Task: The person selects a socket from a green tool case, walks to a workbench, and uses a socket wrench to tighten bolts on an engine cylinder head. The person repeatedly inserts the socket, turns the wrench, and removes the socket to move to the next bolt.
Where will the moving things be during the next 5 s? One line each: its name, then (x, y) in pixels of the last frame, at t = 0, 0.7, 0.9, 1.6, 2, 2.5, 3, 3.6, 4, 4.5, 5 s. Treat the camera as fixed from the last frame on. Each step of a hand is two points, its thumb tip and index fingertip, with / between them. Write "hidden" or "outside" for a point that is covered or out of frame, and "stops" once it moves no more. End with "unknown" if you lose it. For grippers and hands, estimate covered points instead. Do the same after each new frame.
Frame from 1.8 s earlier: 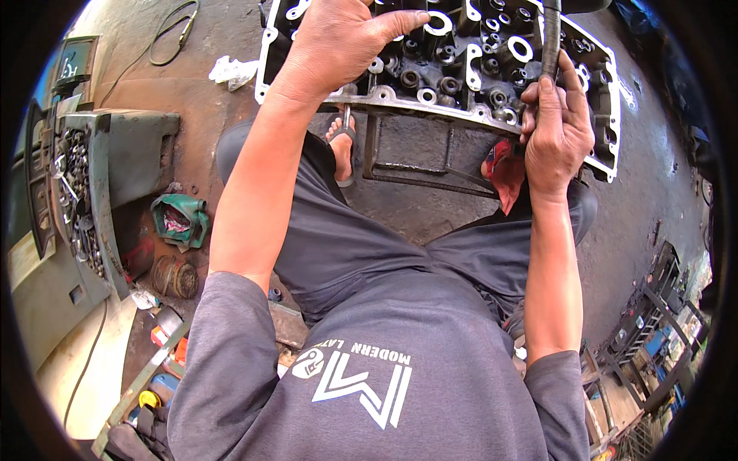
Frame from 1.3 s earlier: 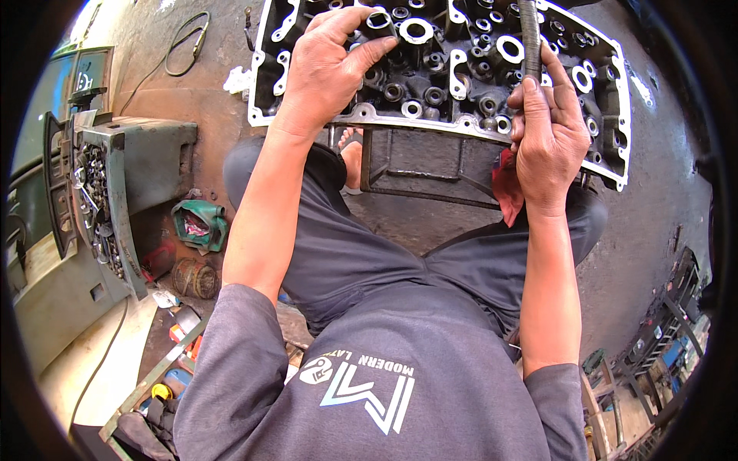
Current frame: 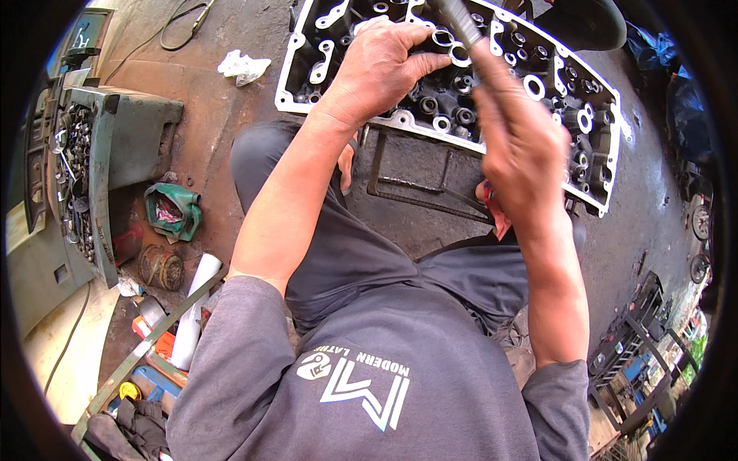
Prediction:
steel socket: (442, 40) (437, 38) (443, 42) (450, 44) (432, 29) (459, 27) (460, 35) (474, 35) (462, 17) (468, 32) (480, 33)
long steel rod with flanged head: (467, 29) (513, 68) (501, 61) (472, 38) (525, 54) (585, 101) (585, 97) (554, 39) (561, 52) (539, 43) (507, 29)
left hand: (442, 63)/(433, 40) (443, 64)/(429, 35) (445, 67)/(434, 38) (445, 68)/(437, 43) (442, 53)/(435, 31) (469, 48)/(461, 28) (464, 52)/(463, 33) (478, 57)/(468, 32) (473, 38)/(466, 19) (471, 49)/(465, 32) (482, 53)/(471, 32)
right hand: (478, 82)/(473, 34) (520, 117)/(530, 72) (509, 114)/(511, 72) (477, 86)/(468, 43) (532, 111)/(539, 68) (570, 141)/(588, 117) (568, 137)/(589, 112) (558, 91)/(563, 47) (562, 105)/(573, 66) (547, 98)/(554, 55) (522, 68)/(512, 27)

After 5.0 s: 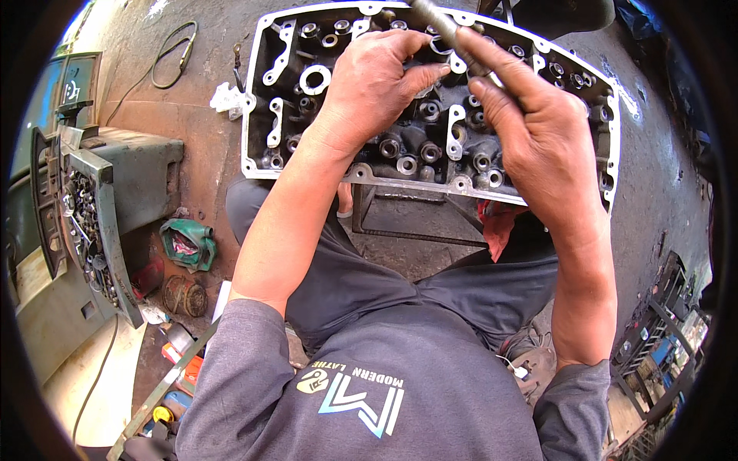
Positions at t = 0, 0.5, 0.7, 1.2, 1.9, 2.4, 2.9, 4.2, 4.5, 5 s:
steel socket: (439, 47) (438, 45) (417, 60) (417, 95) (424, 89) (432, 81) (432, 81) (426, 68) (424, 62) (437, 81)
long steel rod with flanged head: (459, 44) (470, 49) (536, 74) (540, 104) (534, 98) (458, 91) (517, 94) (498, 91) (533, 86) (511, 93)
left hand: (444, 71)/(431, 47) (442, 66)/(431, 37) (429, 89)/(418, 57) (429, 118)/(422, 88) (436, 111)/(422, 82) (446, 102)/(424, 73) (446, 106)/(424, 79) (443, 93)/(425, 66) (436, 92)/(425, 64) (447, 106)/(428, 76)
right hand: (483, 89)/(464, 39) (491, 91)/(478, 35) (532, 149)/(547, 99) (530, 162)/(549, 123) (528, 159)/(543, 118) (488, 154)/(479, 106) (528, 174)/(535, 117) (515, 154)/(515, 95) (543, 154)/(549, 102) (525, 163)/(529, 109)

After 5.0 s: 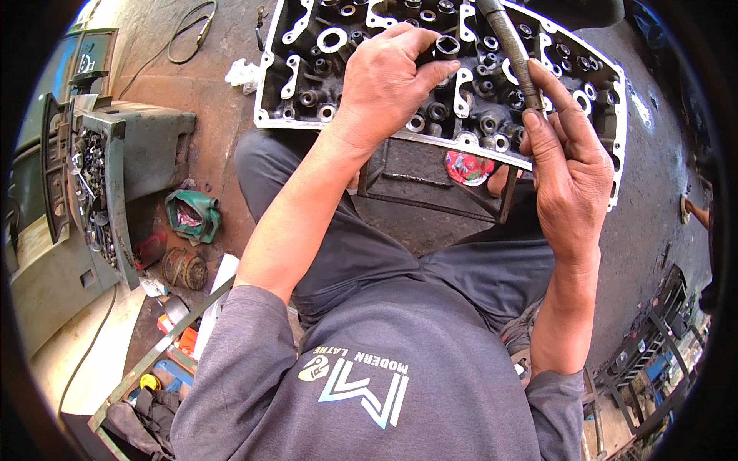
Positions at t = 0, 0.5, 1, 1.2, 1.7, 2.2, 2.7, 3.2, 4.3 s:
steel socket: (446, 48) (451, 47) (440, 49) (424, 30) (508, 21) (512, 37) (506, 33) (507, 32) (511, 40)
long steel rod with flanged head: (514, 54) (462, 39) (450, 38) (564, 54) (602, 94) (593, 85) (518, 26) (533, 34) (599, 99)
left hand: (455, 71)/(438, 45) (455, 67)/(441, 43) (454, 70)/(431, 53) (447, 53)/(435, 27) (510, 42)/(499, 18) (512, 58)/(500, 29) (511, 54)/(497, 26) (513, 55)/(497, 27) (516, 62)/(511, 41)
right hand: (529, 120)/(532, 70) (486, 90)/(478, 49) (484, 90)/(469, 46) (559, 124)/(574, 81) (589, 136)/(605, 111) (583, 131)/(599, 101) (541, 77)/(538, 43) (554, 83)/(549, 47) (584, 145)/(606, 119)

